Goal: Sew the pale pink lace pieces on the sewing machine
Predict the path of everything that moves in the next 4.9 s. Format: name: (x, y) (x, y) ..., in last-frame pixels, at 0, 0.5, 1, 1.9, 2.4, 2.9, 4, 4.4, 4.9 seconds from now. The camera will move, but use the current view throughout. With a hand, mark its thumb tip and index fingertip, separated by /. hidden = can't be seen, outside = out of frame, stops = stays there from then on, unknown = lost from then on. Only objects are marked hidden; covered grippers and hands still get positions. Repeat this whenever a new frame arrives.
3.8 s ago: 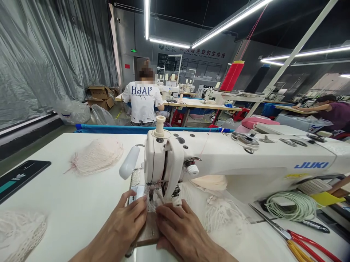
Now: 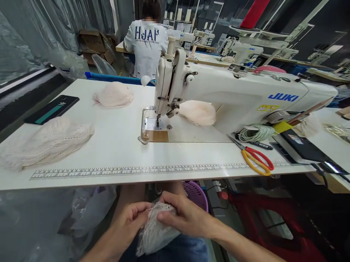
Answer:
pale pink lace piece with mesh lining: (153, 230) (150, 226) (151, 230) (142, 234) (143, 236) (136, 226) (147, 230) (146, 235) (148, 237)
pale pink lace piece with mesh lining: (160, 229) (154, 227) (153, 234) (141, 241) (143, 244) (135, 231) (149, 235) (147, 242) (151, 245)
left hand: (161, 208)/(165, 210) (145, 219)/(154, 209) (152, 221)/(158, 221) (145, 250)/(143, 245) (139, 247)/(131, 255) (141, 219)/(132, 228) (143, 220)/(139, 242) (144, 233)/(142, 249) (136, 250)/(140, 256)
right hand: (158, 215)/(164, 215) (153, 216)/(154, 216) (157, 221)/(159, 214) (155, 247)/(156, 235) (161, 247)/(158, 236) (152, 212)/(149, 208) (152, 230)/(152, 229) (154, 240)/(150, 231) (158, 228)/(157, 225)

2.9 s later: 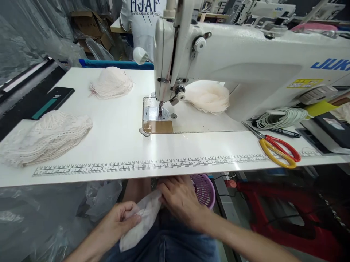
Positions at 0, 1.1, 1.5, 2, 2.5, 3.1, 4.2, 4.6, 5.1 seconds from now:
pale pink lace piece with mesh lining: (141, 219) (153, 226) (151, 230) (154, 231) (156, 230) (154, 229) (152, 239) stops
pale pink lace piece with mesh lining: (142, 220) (154, 226) (153, 230) (155, 232) (158, 232) (156, 230) (154, 239) stops
left hand: (146, 214)/(138, 221) (148, 215)/(145, 235) (150, 227)/(148, 241) (142, 242)/(146, 248) (140, 247)/(148, 247) (148, 248)/(148, 241) (142, 251)/(143, 255) (148, 252)/(141, 256) (147, 247)/(142, 255)
right hand: (158, 206)/(154, 201) (157, 228)/(158, 224) (160, 238)/(156, 226) (164, 223)/(163, 219) (164, 222)/(165, 219) (158, 229)/(160, 225) (158, 244)/(156, 237) (153, 249)/(153, 241) (153, 250)/(156, 243)

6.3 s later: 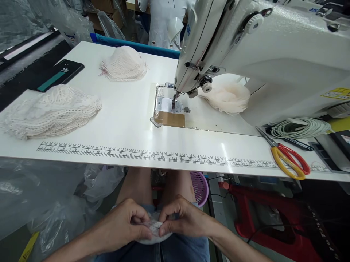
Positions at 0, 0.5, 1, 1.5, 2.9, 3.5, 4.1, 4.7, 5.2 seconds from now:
pale pink lace piece with mesh lining: (155, 229) (123, 251) (40, 87) (120, 60) (88, 27) hidden hidden hidden hidden
pale pink lace piece with mesh lining: (156, 230) (125, 252) (44, 87) (120, 60) (88, 27) hidden hidden hidden hidden
pale pink lace piece: hidden hidden hidden hidden outside (43, 121) (137, 146) (136, 139) (108, 138)
pale pink lace piece: hidden hidden hidden hidden (73, 107) (202, 118) (182, 117) (247, 129) (227, 138)
pale pink lace piece: hidden hidden hidden hidden outside (41, 119) (139, 144) (150, 130) (150, 137)
left hand: (151, 233)/(141, 240) (136, 243)/(130, 233) (24, 87)/(55, 76) (110, 45)/(108, 42) outside outside (163, 113)/(168, 101) (164, 104)/(162, 112) (148, 75)/(147, 116)
right hand: (157, 237)/(156, 233) (142, 240)/(143, 239) (96, 42)/(106, 56) (140, 40)/(144, 42) (81, 86)/(86, 93) (250, 69)/(236, 96) (224, 81)/(215, 99) (289, 111)/(278, 124) (187, 136)/(161, 121)

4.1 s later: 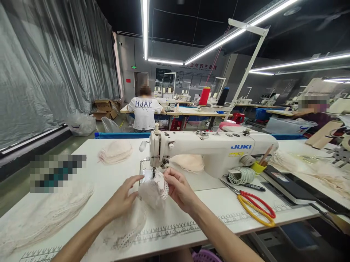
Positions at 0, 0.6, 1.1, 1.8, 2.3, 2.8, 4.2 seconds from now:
pale pink lace piece: (123, 227) (122, 220) (101, 224) stops
pale pink lace piece: (154, 191) (200, 190) (197, 197) stops
pale pink lace piece: (125, 224) (134, 207) (132, 215) (61, 244) outside (54, 203) hidden
left hand: (142, 190)/(146, 178) (142, 184)/(142, 189) (129, 189)/(129, 204) (55, 206)/(76, 200) outside/(7, 247) (25, 193)/(38, 187) (170, 207)/(176, 197)
right hand: (164, 174)/(167, 179) (207, 177)/(210, 183) (149, 211)/(139, 199) (88, 207)/(88, 206) outside (73, 179)/(79, 185) (203, 185)/(203, 182)

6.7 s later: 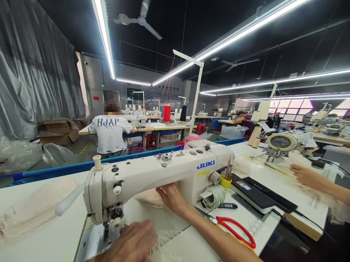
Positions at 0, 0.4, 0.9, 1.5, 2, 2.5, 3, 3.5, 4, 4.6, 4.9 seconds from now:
sheer mesh lining piece: (156, 196) (165, 210) outside hidden hidden outside outside outside outside outside outside
left hand: (150, 246)/(160, 227) (156, 215)/(164, 202) (181, 252)/(185, 247) unknown
right hand: (158, 188)/(157, 190) (190, 202)/(183, 208) outside outside outside unknown

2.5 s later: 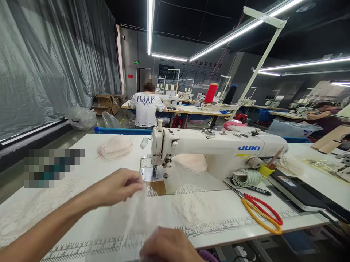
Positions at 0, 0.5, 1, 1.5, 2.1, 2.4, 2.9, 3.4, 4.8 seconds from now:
pale pink lace piece: (137, 207) (138, 212) (144, 219) (146, 213) (144, 213) (145, 213) (145, 210) (145, 195) (145, 193)
sheer mesh lining piece: (134, 217) (139, 206) (145, 211) (148, 205) (147, 204) (147, 204) (147, 200) (146, 189) (147, 185)
left hand: (144, 187)/(138, 195) (143, 183)/(140, 188) (156, 192)/(158, 196) (155, 182)/(153, 190) (155, 183)/(151, 188) (154, 182)/(151, 186) (153, 182)/(151, 185) (149, 170)/(151, 173) (155, 177)/(155, 176)
right hand: (150, 256)/(142, 257) (163, 218)/(156, 215) (163, 208)/(160, 212) (166, 208)/(163, 208) (164, 205)/(160, 209) (165, 202)/(163, 207) (164, 199)/(162, 203) (159, 190)/(156, 188) (157, 193)/(159, 188)

